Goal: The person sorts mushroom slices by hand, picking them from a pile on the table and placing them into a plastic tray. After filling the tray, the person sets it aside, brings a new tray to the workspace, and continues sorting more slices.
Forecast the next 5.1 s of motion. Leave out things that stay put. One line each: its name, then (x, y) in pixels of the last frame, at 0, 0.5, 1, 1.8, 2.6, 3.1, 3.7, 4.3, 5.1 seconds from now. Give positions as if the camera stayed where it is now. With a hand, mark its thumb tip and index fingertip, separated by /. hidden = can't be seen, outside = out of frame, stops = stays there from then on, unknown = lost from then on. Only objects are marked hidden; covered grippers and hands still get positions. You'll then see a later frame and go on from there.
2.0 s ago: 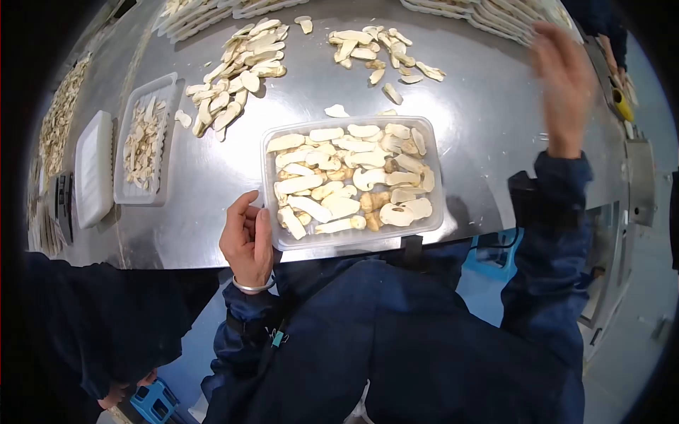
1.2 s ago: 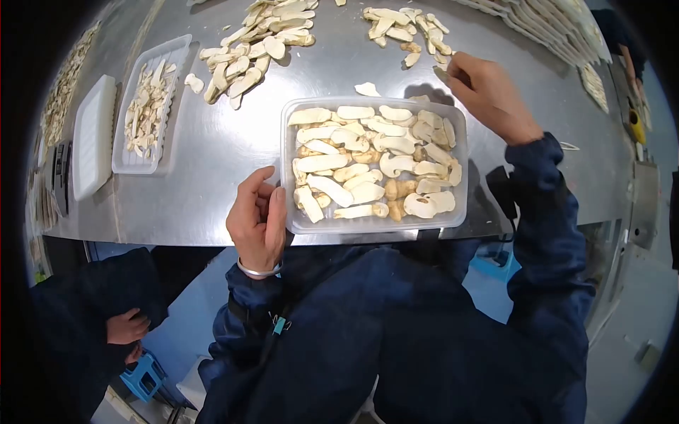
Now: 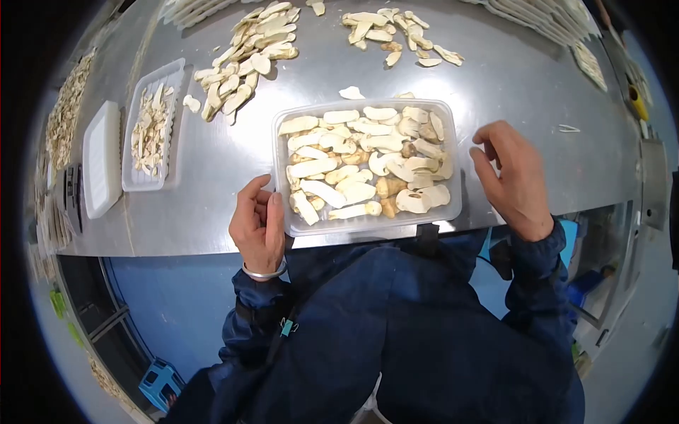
mushroom slice with a tan tip: (394, 58) (394, 58) (394, 58) (394, 58) (394, 58) (394, 58) (394, 58) (394, 58) (422, 97)
left hand: (273, 194)/(265, 177) (294, 181)/(307, 162) (402, 169)/(407, 160) (401, 180)/(405, 173) (466, 165)/(463, 163) (455, 171)/(465, 158) (441, 179)/(441, 175) (394, 52)/(379, 48) (444, 136)/(442, 131)
right hand: (477, 153)/(482, 144) (507, 176)/(510, 175) (512, 180)/(516, 179) stops

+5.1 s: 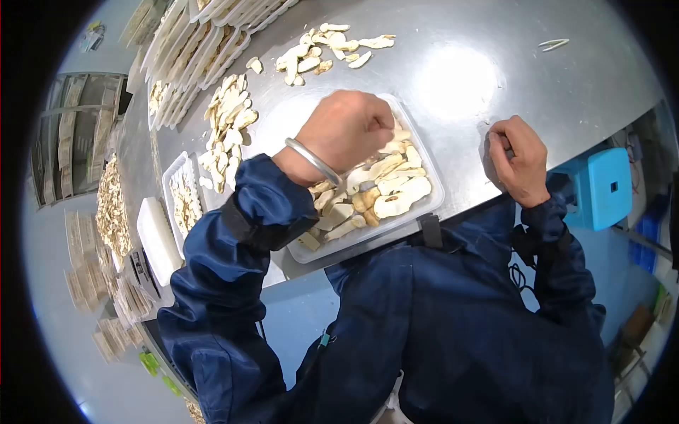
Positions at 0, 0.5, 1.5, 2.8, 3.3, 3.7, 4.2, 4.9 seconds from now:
mushroom slice with a tan tip: (361, 102) (384, 122) hidden hidden hidden hidden hidden hidden
small brownish mushroom slice: (323, 67) (323, 67) (303, 95) (313, 239) (318, 236) stops
left hand: (386, 130)/(384, 125) (374, 120)/(370, 118) (305, 104)/(300, 92) (304, 244)/(301, 237) (314, 241)/(311, 238) (284, 130)/(284, 118) (301, 130)/(299, 125) (279, 101)/(278, 95)

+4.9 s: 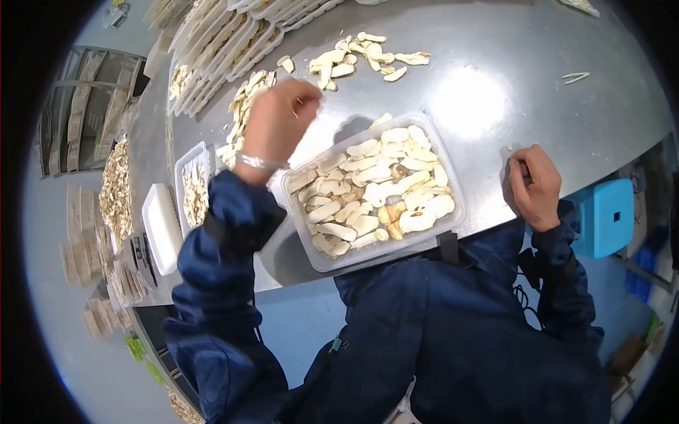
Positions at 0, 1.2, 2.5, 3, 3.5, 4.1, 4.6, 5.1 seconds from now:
broad white mushroom slice: hidden (293, 203) (321, 245) (330, 247) (322, 247) (322, 247) hidden hidden
tapered cream mushroom slice: (326, 74) (326, 74) (326, 74) (326, 74) (326, 74) (334, 86) (372, 181) (372, 194)
left hand: (317, 104)/(316, 97) (289, 213)/(285, 206) (310, 253)/(308, 238) (316, 246)/(319, 233) (287, 116)/(285, 111) (328, 94)/(316, 85) (364, 185)/(363, 178) (369, 199)/(369, 189)

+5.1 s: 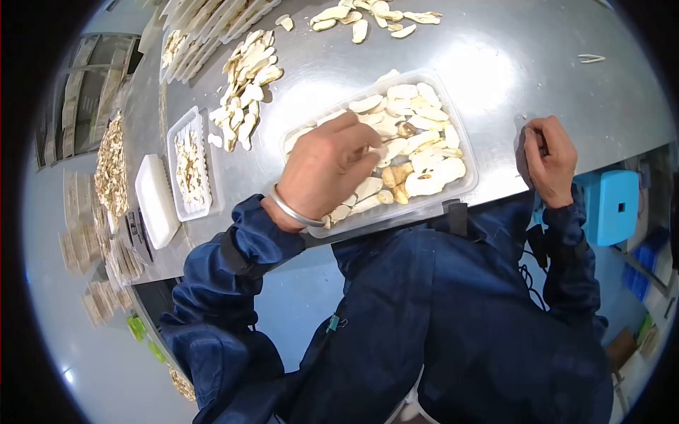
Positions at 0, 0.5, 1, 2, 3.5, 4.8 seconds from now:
oblong cream mushroom slice: (360, 31) (360, 31) (356, 30) (361, 190) stops
slim curved mushroom slice: (403, 32) (403, 32) (403, 32) (403, 32) (404, 41) (395, 161)
left hand: (373, 157)/(374, 146) (343, 56)/(338, 51) (352, 36)/(340, 31) (350, 205)/(345, 201) (401, 40)/(399, 34) (388, 166)/(387, 162)

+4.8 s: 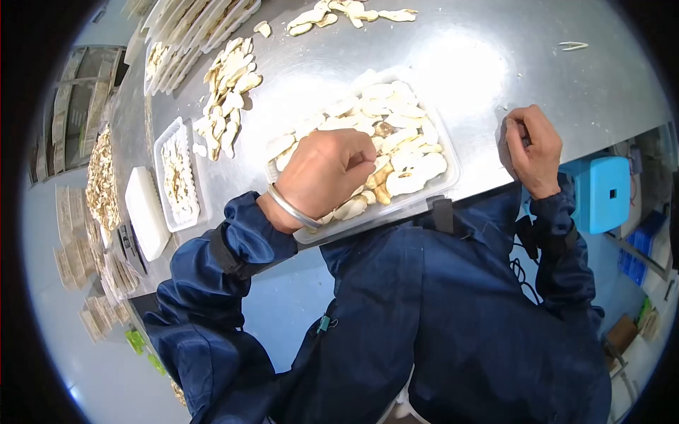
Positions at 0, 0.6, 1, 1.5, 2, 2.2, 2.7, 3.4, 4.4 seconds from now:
clear plastic tray of mushroom slices: (364, 155) (364, 155) (364, 155) (364, 155) (364, 155) (364, 155) (357, 151) (415, 132) (411, 131)
slim curved mushroom slice: (376, 161) (362, 151) (362, 151) (362, 151) (362, 151) (362, 151) (362, 151) hidden hidden

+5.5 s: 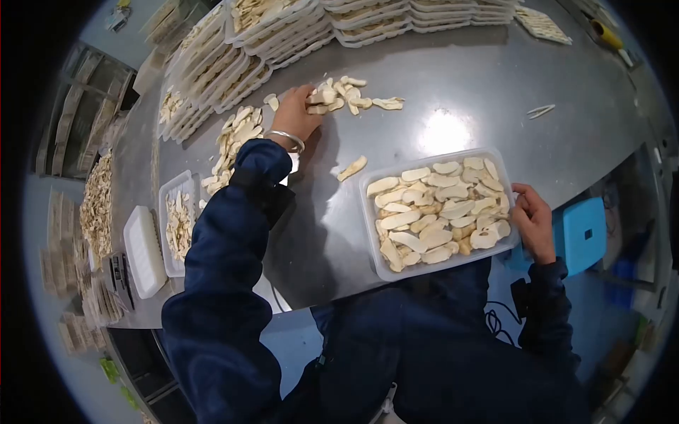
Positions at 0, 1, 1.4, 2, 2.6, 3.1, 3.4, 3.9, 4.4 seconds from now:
long narrow mushroom slice: (352, 169) (359, 179) (366, 203) (369, 215) stops
long cream mushroom slice: hidden (379, 108) (379, 108) (379, 108) (374, 99) (355, 103) (391, 176) (415, 219) (410, 219)
left hand: (316, 115)/(311, 86) (348, 194)/(341, 195) (364, 216)/(352, 220) (348, 216)/(336, 221) (359, 107)/(362, 95) (343, 101)/(347, 97) (376, 180)/(379, 171) (406, 216)/(408, 210) (359, 132)/(366, 121)
right hand: (514, 209)/(510, 191) (515, 206)/(512, 185) (512, 206)/(513, 184) (514, 206)/(515, 184) (534, 207)/(536, 190) stops

